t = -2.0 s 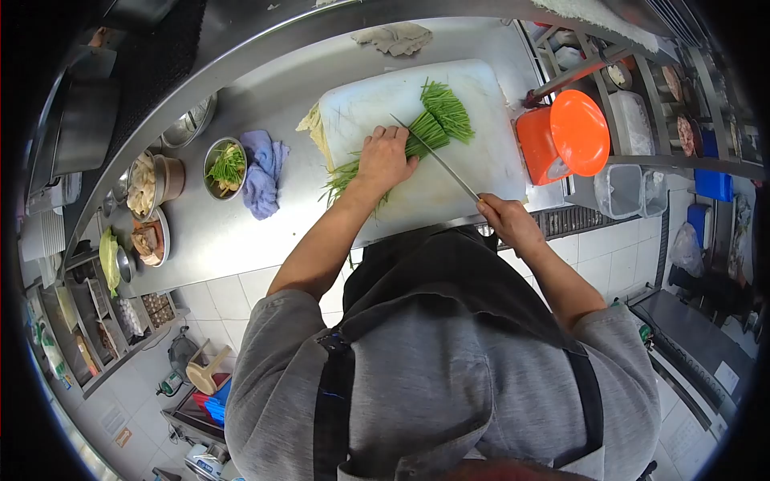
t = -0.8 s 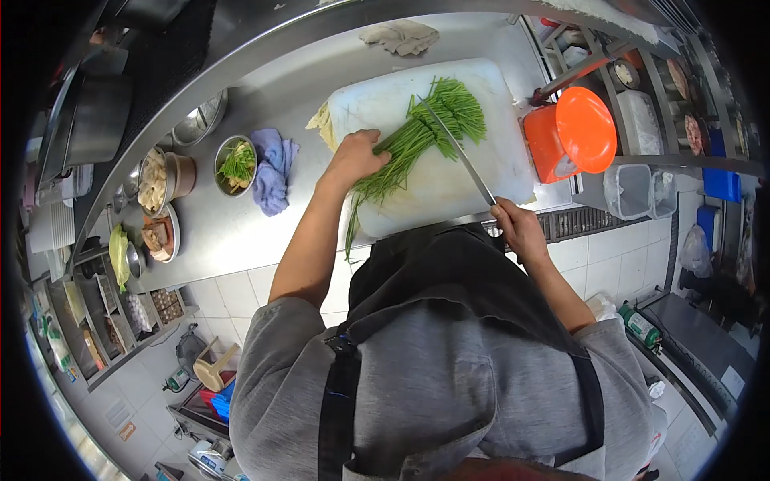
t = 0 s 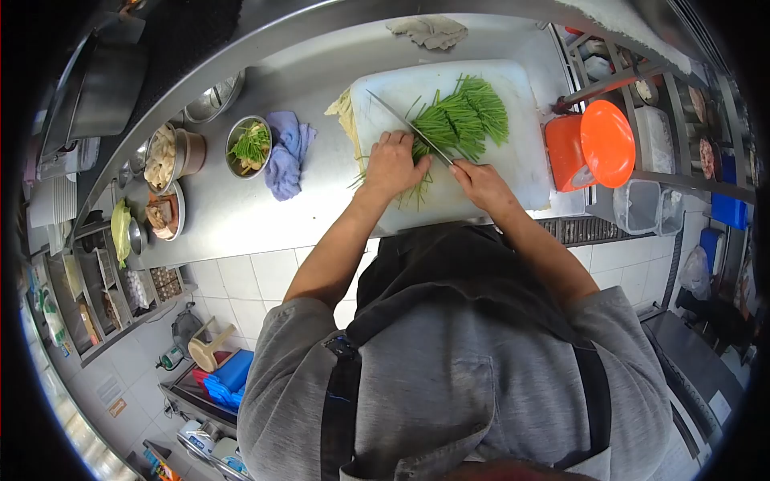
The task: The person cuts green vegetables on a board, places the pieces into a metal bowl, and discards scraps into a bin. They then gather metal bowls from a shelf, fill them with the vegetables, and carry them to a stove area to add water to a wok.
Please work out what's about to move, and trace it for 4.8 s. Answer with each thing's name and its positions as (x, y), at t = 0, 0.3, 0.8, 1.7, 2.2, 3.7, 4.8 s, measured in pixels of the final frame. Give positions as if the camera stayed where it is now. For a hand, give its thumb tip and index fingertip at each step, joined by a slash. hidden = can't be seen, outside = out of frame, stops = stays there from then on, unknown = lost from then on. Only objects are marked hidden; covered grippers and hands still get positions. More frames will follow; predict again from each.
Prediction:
knife with orange handle: (421, 136) (447, 164) (446, 164) (420, 177) (409, 161) (437, 147) (457, 129)
long green chive stalk: (363, 222) (363, 222) (363, 222) (361, 229) (360, 232) (364, 106) hidden
left hand: (421, 157)/(411, 139) (414, 156)/(404, 138) (362, 155)/(363, 148) (390, 173)/(383, 162) (363, 213)/(357, 210) (363, 114)/(358, 103) (381, 97)/(376, 93)
right hand: (452, 168)/(453, 167) (485, 202)/(486, 199) (486, 209)/(486, 202) (457, 205)/(459, 202) (446, 176)/(453, 179) (473, 189)/(469, 163) (493, 179)/(491, 155)

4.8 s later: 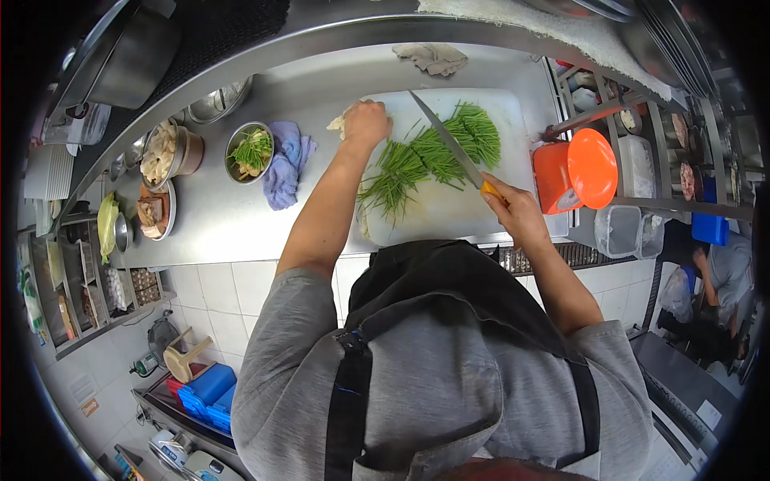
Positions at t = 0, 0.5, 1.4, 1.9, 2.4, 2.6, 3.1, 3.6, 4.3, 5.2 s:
knife with orange handle: (457, 150) (479, 174) (504, 187) (523, 206) (529, 226) (533, 220) (534, 228) (524, 223) (521, 231) (503, 239)
long green chive stalk: hidden (344, 163) (369, 121) (480, 182) (495, 183) (484, 181) (467, 200) (467, 198) (466, 208) hidden
left hand: (384, 117)/(379, 112) (259, 111)/(256, 111) (366, 130)/(359, 126) (471, 187)/(467, 188) (487, 190)/(483, 190) (483, 184)/(479, 181) (457, 213)/(450, 205) (457, 207)/(455, 205) (454, 217)/(452, 215) (394, 194)/(384, 187)
right hand: (488, 198)/(487, 176) (502, 226)/(503, 204) (519, 237)/(524, 220) (539, 258)/(544, 243) (554, 268)/(553, 254) (558, 265)/(556, 253) (562, 270)/(560, 254) (554, 266)/(553, 255) (549, 270)/(548, 256) (541, 274)/(538, 262)

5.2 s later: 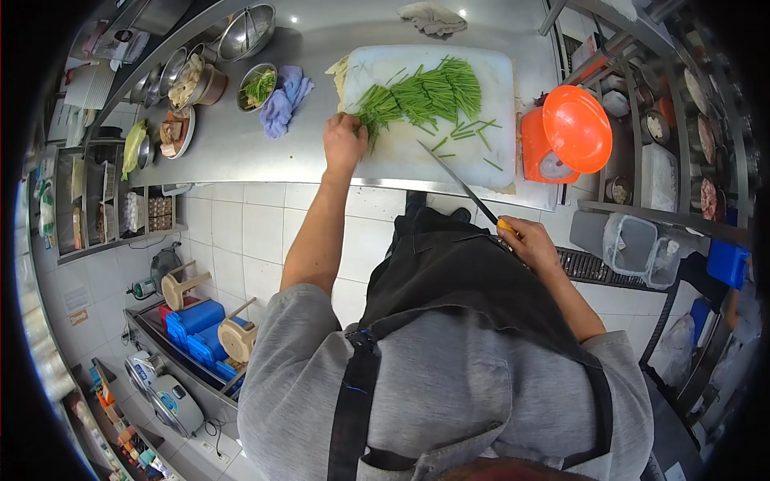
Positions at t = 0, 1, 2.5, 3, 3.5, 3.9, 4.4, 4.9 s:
knife with orange handle: (463, 185) (454, 169) (423, 135) (465, 127) (497, 157) (501, 126) (505, 98) (508, 115)
handful of chive trimmings: (362, 126) (351, 126) (256, 80) stops
left hand: (363, 128)/(356, 121) (343, 129)/(343, 124) (237, 81)/(229, 81) (344, 111)/(340, 110) (352, 143)/(354, 140) (262, 71)/(264, 72) (357, 52)/(353, 43) (462, 94)/(460, 79)
right hand: (502, 232)/(504, 220) (491, 214)/(492, 201) (454, 179)/(458, 164) (481, 177)/(488, 166) (496, 207)/(508, 198) (503, 172)/(514, 161) (503, 145)/(514, 133) (510, 210)/(515, 205)

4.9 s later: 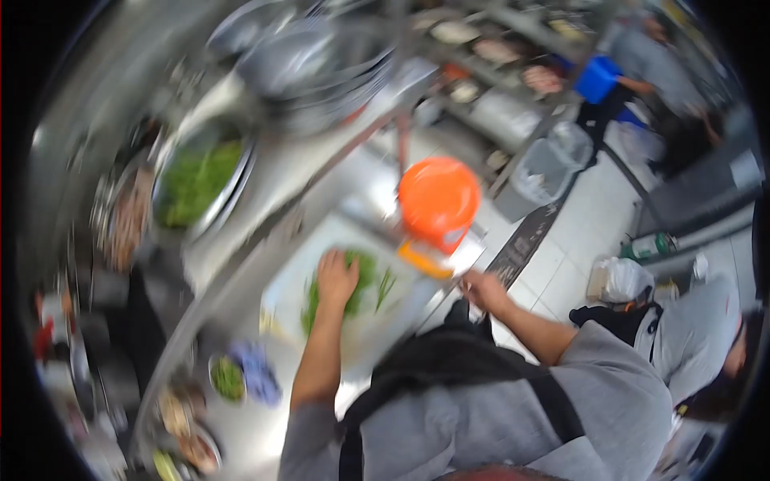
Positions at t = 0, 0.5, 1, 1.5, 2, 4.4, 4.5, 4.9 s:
left hand: (354, 261)/(342, 251) (422, 205)/(423, 198) (552, 149)/(549, 141) (516, 74)/(512, 72) (596, 3)/outside unknown
right hand: (462, 291)/(461, 284) (548, 302)/(547, 302) (572, 217)/(570, 218) (582, 201)/(582, 203) (615, 97)/(614, 98) unknown

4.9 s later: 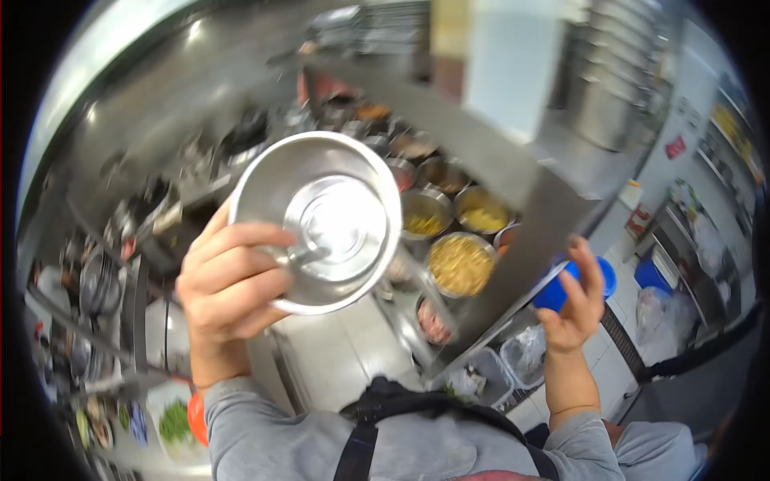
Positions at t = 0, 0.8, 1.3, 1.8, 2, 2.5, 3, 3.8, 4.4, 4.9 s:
small steel canister: (316, 222) (330, 352) (206, 387) (200, 442) (204, 459) outside (179, 459) (154, 444) (158, 451) (165, 457)
left hand: (307, 313)/(278, 278) (273, 344)/(269, 332) (187, 401)/(197, 389) (194, 458)/(198, 441) (199, 472)/(204, 460) outside outside (149, 441)/(149, 433) (169, 461)/(171, 455) (155, 436)/(159, 433)
right hand: (538, 315)/(562, 271) (345, 336)/(345, 354) (226, 393)/(216, 376) (215, 445)/(195, 431) (216, 463)/(200, 449) (189, 475)/(200, 479) (175, 444)/(190, 456) (164, 460)/(159, 451) (162, 468)/(155, 460) (173, 475)/(172, 469)

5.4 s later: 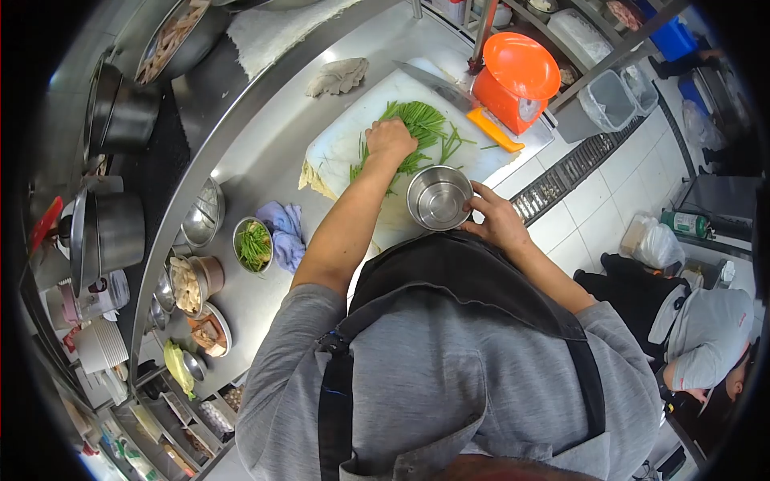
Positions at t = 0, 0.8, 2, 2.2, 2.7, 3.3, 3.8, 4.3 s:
small steel canister: (439, 198) (428, 189) (435, 195) (433, 194) (425, 192) (427, 192) (428, 185) (424, 184)
left hand: (412, 139)/(393, 128) (416, 164)/(411, 147) (371, 194)/(355, 188) (363, 191)/(354, 187) (414, 187)/(402, 186) (417, 185)/(420, 178) (415, 179)/(415, 170) (413, 180)/(414, 171)
right hand: (462, 225)/(470, 209) (453, 215)/(459, 196) (463, 220)/(466, 204) (461, 218)/(464, 203) (452, 216)/(455, 200) (453, 215)/(454, 198) (457, 206)/(454, 191) (440, 196)/(440, 189)

